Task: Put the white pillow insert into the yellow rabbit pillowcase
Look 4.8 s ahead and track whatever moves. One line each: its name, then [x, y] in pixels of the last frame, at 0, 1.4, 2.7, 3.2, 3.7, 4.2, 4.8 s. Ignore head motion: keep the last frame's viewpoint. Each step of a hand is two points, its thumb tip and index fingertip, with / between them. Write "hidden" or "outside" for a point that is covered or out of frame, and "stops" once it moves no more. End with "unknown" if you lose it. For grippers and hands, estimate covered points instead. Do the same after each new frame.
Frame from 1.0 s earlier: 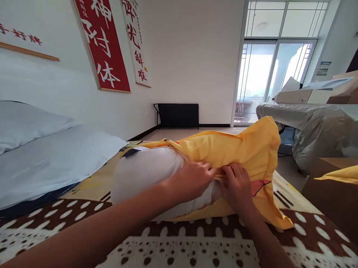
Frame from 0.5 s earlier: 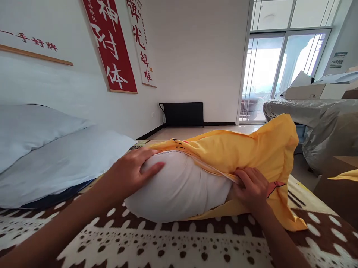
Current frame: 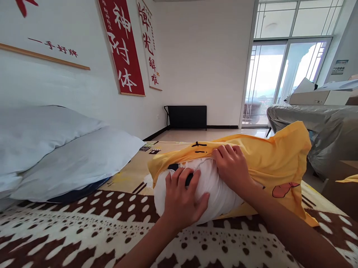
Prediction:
white pillow insert: [204, 186] [216, 174] [221, 167] [202, 179] [209, 178] [201, 172] [196, 180]
yellow rabbit pillowcase: [249, 160] [234, 165] [225, 157] [223, 159] [218, 181] [213, 205] [223, 216]
left hand: [205, 191]/[201, 172] [207, 162]/[206, 150] [201, 167]/[199, 162] [167, 161]/[168, 164] [170, 145]/[167, 152] [160, 157]/[161, 159] [235, 205]/[229, 188]
right hand: [220, 156]/[216, 159] [208, 145]/[202, 147] [184, 163]/[184, 166] [195, 154]/[192, 153] [254, 148]/[252, 149] [261, 153]/[254, 150] [232, 171]/[231, 171]

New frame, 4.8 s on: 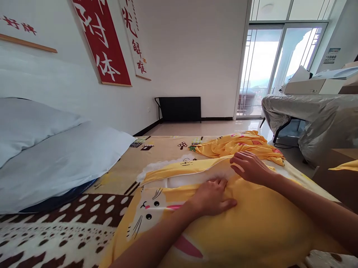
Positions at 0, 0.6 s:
left hand: [237, 203]/[228, 185] [155, 199]/[150, 207]
right hand: [231, 167]/[230, 166] [240, 192]/[245, 193]

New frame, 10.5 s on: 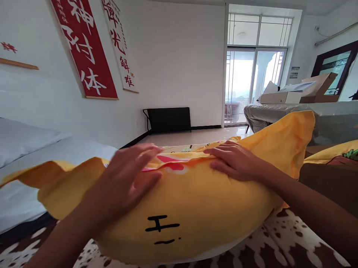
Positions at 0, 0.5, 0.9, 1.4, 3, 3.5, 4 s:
white pillow insert: [207, 254] [196, 244] [199, 225] [199, 238] [176, 219] [184, 236] [180, 235]
yellow rabbit pillowcase: [187, 201] [201, 195] [198, 187] [200, 192] [173, 171] [182, 188] [181, 189]
left hand: [156, 170]/[161, 149] [198, 172]/[189, 151] [181, 163]/[174, 165] [168, 169]/[162, 173] unknown
right hand: [212, 164]/[206, 158] [208, 160]/[210, 167] [224, 154]/[227, 152] [223, 160]/[231, 160] [280, 112]/[279, 116] unknown

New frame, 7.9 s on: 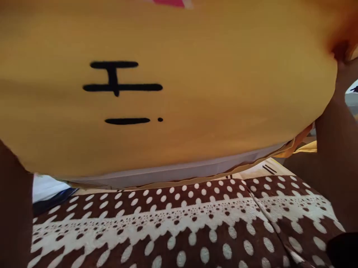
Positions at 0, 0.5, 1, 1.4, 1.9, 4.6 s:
white pillow insert: hidden hidden [243, 157] [241, 158] [214, 154] [193, 150]
yellow rabbit pillowcase: hidden hidden [231, 109] [226, 119] [209, 118] [184, 117]

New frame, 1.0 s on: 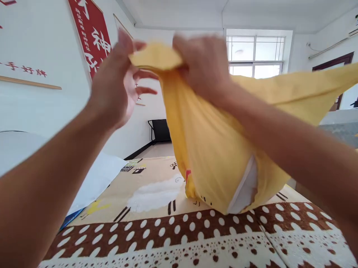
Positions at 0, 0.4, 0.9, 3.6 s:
white pillow insert: [245, 188] [242, 190] [216, 182] [195, 178]
yellow rabbit pillowcase: [229, 138] [225, 148] [210, 144] [186, 144]
left hand: [135, 48]/[155, 63] [188, 93]/[176, 86] [165, 98]/[154, 103] [168, 86]/[155, 99]
right hand: [175, 67]/[174, 65] [172, 62]/[168, 68] [254, 88]/[254, 83] [228, 81]/[230, 88]

